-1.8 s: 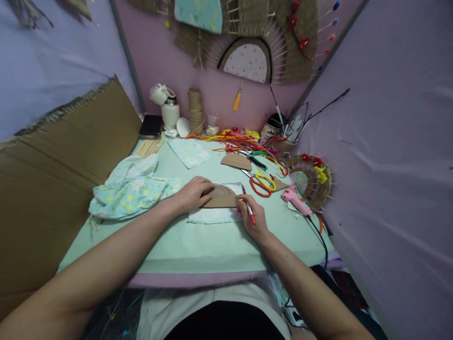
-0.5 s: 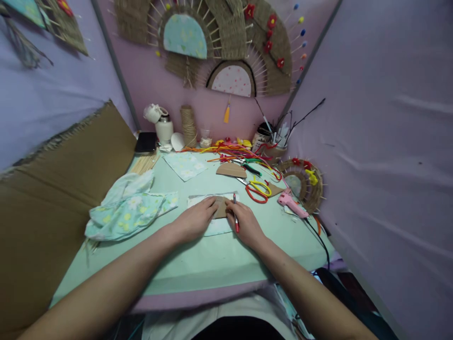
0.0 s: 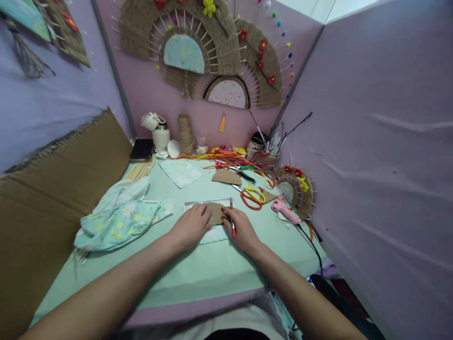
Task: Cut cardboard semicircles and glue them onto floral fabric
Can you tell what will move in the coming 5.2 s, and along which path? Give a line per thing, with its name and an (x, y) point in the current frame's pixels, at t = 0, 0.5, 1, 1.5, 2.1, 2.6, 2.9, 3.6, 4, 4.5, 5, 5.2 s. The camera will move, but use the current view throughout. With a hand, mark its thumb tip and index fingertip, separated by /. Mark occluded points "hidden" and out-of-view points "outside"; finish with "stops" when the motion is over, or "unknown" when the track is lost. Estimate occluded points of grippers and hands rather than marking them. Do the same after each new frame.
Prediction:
red pen: (232, 218) (245, 202) (255, 190) (264, 179) (228, 211) stops
right hand: (225, 220)/(221, 215) (255, 188)/(258, 183) (255, 186)/(260, 182) (259, 175)/(263, 174) (221, 217)/(220, 213) stops

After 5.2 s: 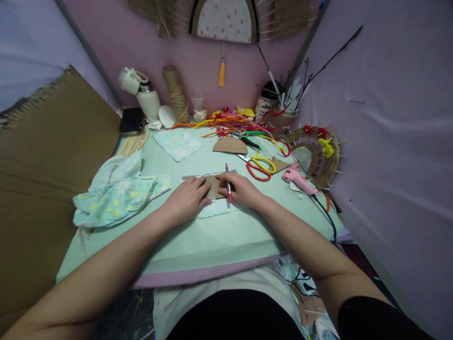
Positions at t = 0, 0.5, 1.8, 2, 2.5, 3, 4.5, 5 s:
red pen: (229, 183) (229, 184) (229, 183) (229, 184) (229, 184) (230, 179) (227, 173) (230, 181)
right hand: (221, 191)/(220, 188) (221, 191)/(221, 188) (221, 191)/(220, 187) (221, 191)/(220, 187) (221, 191)/(219, 187) (221, 183)/(218, 178) (220, 172)/(217, 176) (221, 181)/(219, 185)

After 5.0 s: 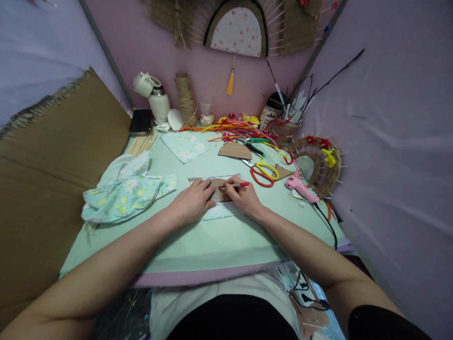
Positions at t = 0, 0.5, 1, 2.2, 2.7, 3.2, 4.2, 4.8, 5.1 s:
large cardboard semicircle: (219, 192) (219, 192) (219, 192) (219, 192) (218, 189) (219, 189) (216, 167) (212, 162) (215, 162)
red pen: (235, 185) (238, 199) (242, 193) (245, 186) (238, 191) (237, 191) (250, 183) (250, 182) (248, 162)
clear plastic protractor: (214, 192) (215, 193) (214, 191) (197, 167) (197, 165) (197, 165) hidden hidden hidden
left hand: (215, 201)/(218, 189) (215, 201)/(218, 190) (215, 204)/(217, 189) (188, 170)/(193, 158) (214, 203)/(208, 185) (213, 202)/(211, 182) (201, 171)/(204, 172) (196, 169)/(199, 170) (199, 166)/(201, 168)
right hand: (227, 185)/(224, 188) (229, 198)/(226, 202) (234, 191)/(230, 197) (236, 179)/(233, 181) (225, 193)/(230, 183) (222, 202)/(228, 182) (233, 184)/(242, 173) (234, 183)/(240, 175) (232, 164)/(240, 156)

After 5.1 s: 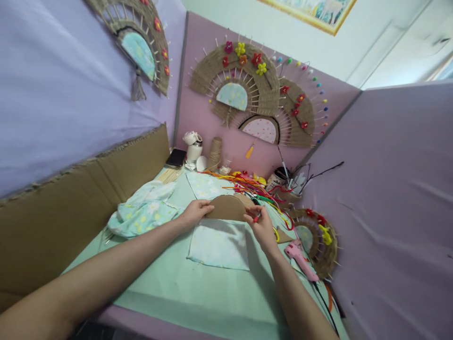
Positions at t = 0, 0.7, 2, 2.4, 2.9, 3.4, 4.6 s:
large cardboard semicircle: (226, 208) (238, 205) (227, 206) (228, 208) (242, 206) (239, 205) (227, 233)
red pen: (257, 217) (264, 214) (252, 205) (252, 204) (261, 206) (260, 205) (255, 216)
clear plastic protractor: hidden hidden hidden hidden (213, 208) (213, 199) (217, 197)
left hand: (217, 208)/(216, 211) (226, 200)/(229, 201) (219, 201)/(220, 199) (221, 203)/(222, 201) (214, 212)/(208, 202) (211, 202)/(209, 203) (215, 213)/(214, 216)
right hand: (244, 215)/(250, 210) (249, 209)/(254, 211) (238, 220)/(245, 216) (240, 220)/(248, 218) (254, 213)/(260, 216) (252, 212)/(257, 214) (244, 225)/(249, 225)

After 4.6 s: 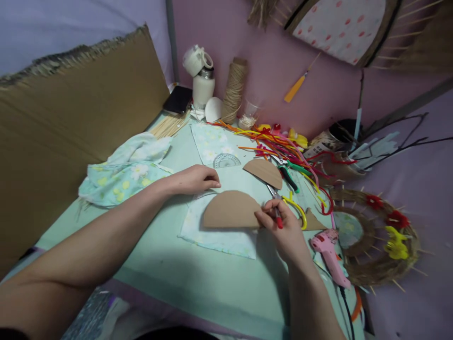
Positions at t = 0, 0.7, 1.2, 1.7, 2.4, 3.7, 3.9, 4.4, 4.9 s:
large cardboard semicircle: (231, 211) (224, 206) (224, 206) (224, 206) (224, 206) (222, 204) (226, 207) stops
red pen: (277, 213) (273, 209) (279, 196) (284, 188) (271, 202) stops
left hand: (219, 184)/(219, 187) (209, 189)/(213, 194) (214, 171)/(218, 166) (207, 167)/(213, 168) (211, 173)/(217, 170) (208, 179)/(209, 177) (206, 178)/(209, 178) (213, 180)/(214, 181) (220, 178)/(223, 172)
right hand: (256, 210)/(265, 209) (257, 207)/(263, 206) (269, 200)/(266, 192) (272, 202)/(263, 195) (249, 205)/(250, 196) (232, 216)/(244, 192) (257, 207)/(259, 200) (258, 241)/(253, 244) (305, 259)/(302, 250)

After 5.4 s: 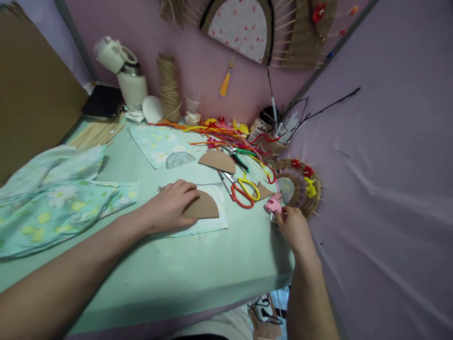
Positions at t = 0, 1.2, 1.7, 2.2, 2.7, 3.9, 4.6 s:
large cardboard semicircle: (197, 206) (199, 206) (204, 197) (183, 174) (187, 191) (189, 198) (187, 195)
pink hot glue gun: (276, 207) (279, 212) (318, 215) (271, 211) (238, 200) (233, 194) (234, 195)
left hand: (196, 217)/(201, 199) (198, 218)/(203, 196) (203, 210)/(205, 184) (173, 162)/(193, 165) (177, 184)/(198, 178) (180, 196)/(202, 185) (175, 190)/(203, 181)
right hand: (279, 211)/(280, 210) (277, 216)/(279, 213) (317, 224)/(305, 221) (278, 212)/(260, 208) (244, 208)/(221, 206) (237, 202)/(218, 209) (240, 200)/(221, 211)

